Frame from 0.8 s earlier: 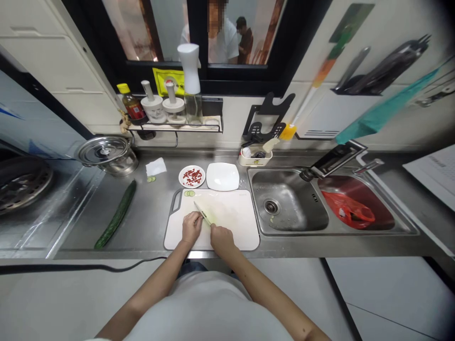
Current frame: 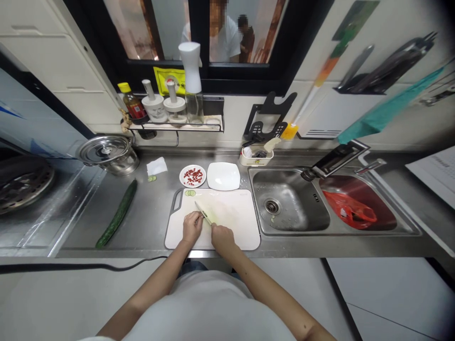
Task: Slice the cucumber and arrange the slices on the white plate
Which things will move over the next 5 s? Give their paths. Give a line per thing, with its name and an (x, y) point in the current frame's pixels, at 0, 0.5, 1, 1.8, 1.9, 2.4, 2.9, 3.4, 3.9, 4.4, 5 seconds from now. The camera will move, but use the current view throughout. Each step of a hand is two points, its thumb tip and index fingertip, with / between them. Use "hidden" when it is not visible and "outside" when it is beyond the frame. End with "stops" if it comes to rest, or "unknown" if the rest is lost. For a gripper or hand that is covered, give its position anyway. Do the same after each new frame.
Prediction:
kitchen cleaver: (204, 213) (203, 211) (203, 210) (203, 209) (202, 209) (208, 215) (202, 207) (210, 216) (202, 208) (209, 217) (213, 221)
right hand: (216, 229)/(213, 230) (214, 227)/(212, 228) (214, 226)/(211, 227) (215, 224)/(212, 226) (214, 223)/(211, 224) (219, 230)/(216, 231) (212, 221)/(209, 221) (220, 231)/(218, 232) (214, 222)/(211, 223) (221, 232)/(218, 232) (227, 237)/(225, 237)

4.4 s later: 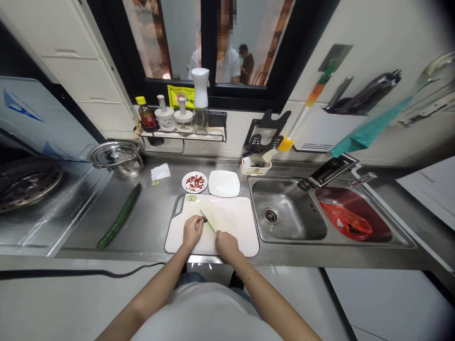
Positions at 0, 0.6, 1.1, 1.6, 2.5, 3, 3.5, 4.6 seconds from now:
kitchen cleaver: (210, 222) (214, 226) (218, 224) (218, 222) (231, 218) (233, 219) (233, 219) (221, 220)
thin cucumber slice: hidden hidden (220, 219) (220, 217) (204, 204) (197, 198) stops
left hand: (201, 220)/(203, 221) (201, 220)/(203, 218) (198, 221)/(202, 218) (195, 211)/(194, 205) unknown
right hand: (221, 237)/(218, 238) (227, 242)/(224, 243) (227, 240)/(227, 230) (228, 240)/(229, 226) (240, 233)/(239, 230) (240, 233)/(240, 230) (240, 233)/(239, 229) (231, 235)/(230, 236)

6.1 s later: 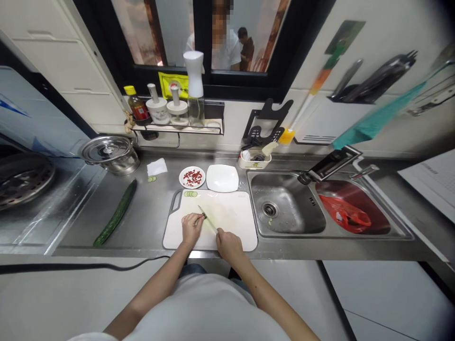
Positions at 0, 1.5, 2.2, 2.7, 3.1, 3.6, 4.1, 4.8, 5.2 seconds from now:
kitchen cleaver: (209, 220) (205, 219) (205, 218) (204, 216) (203, 214) stops
right hand: (219, 233)/(219, 235) (216, 235)/(214, 237) (217, 235)/(213, 236) (215, 232)/(212, 233) (213, 231)/(210, 232) (214, 230)/(211, 231) (213, 229)/(210, 230) (212, 227)/(210, 229) (212, 226)/(209, 227)

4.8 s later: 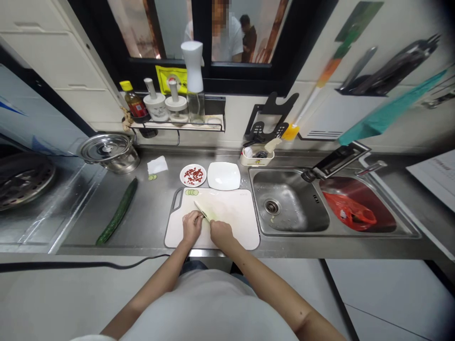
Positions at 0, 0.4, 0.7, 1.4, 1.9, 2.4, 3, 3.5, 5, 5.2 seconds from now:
kitchen cleaver: (203, 211) (202, 210) (202, 210) (203, 209) (207, 214) (206, 212) (206, 213) (210, 219) (227, 221) (229, 223)
left hand: (201, 216)/(203, 218) (201, 215)/(203, 218) (201, 215)/(202, 217) (201, 215)/(202, 217) (201, 215)/(202, 217) (201, 215)/(202, 217) (201, 215)/(202, 216) (201, 215)/(201, 214) (218, 212)/(218, 205) (222, 214)/(222, 212)
right hand: (214, 226)/(212, 227) (214, 224)/(211, 225) (213, 225)/(210, 225) (214, 224)/(211, 224) (218, 230)/(216, 230) (217, 228)/(215, 228) (218, 228)/(215, 228) (223, 235)/(219, 234) (235, 231)/(233, 216) (236, 233)/(234, 218)

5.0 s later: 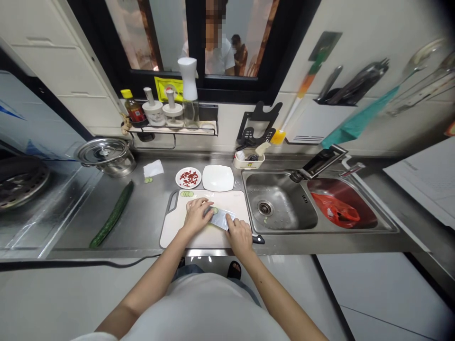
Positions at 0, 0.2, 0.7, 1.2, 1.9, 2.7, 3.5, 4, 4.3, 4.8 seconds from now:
kitchen cleaver: (221, 220) (223, 221) (225, 221) (223, 219) (222, 218) (215, 217) (207, 220) (205, 217) stops
thin cucumber slice: (215, 210) (216, 213) (195, 198) (193, 193) stops
left hand: (212, 210)/(212, 204) (216, 213)/(216, 211) (194, 198)/(193, 197) (189, 194)/(190, 191) (190, 195)/(191, 193) (199, 217)/(199, 214) (200, 217)/(200, 217) (200, 217)/(201, 218) stops
right hand: (228, 229)/(227, 214) (230, 231)/(228, 217) (238, 234)/(237, 221) (236, 232)/(236, 221) (234, 230)/(234, 219) (226, 226)/(225, 222) (218, 228)/(218, 233) (215, 230)/(216, 234) (213, 231)/(215, 235) (214, 233)/(213, 236)

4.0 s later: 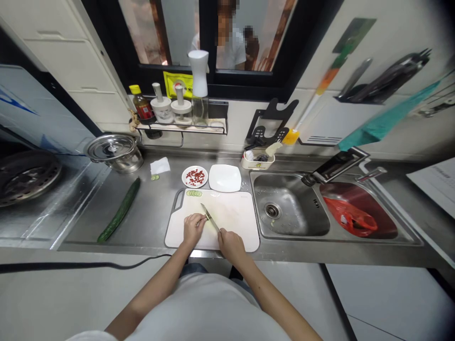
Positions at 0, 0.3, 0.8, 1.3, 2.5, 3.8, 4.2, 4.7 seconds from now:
right hand: (221, 233)/(221, 236) (219, 234)/(220, 237) (220, 236)/(218, 238) (220, 235)/(217, 236) (218, 232)/(215, 233) stops

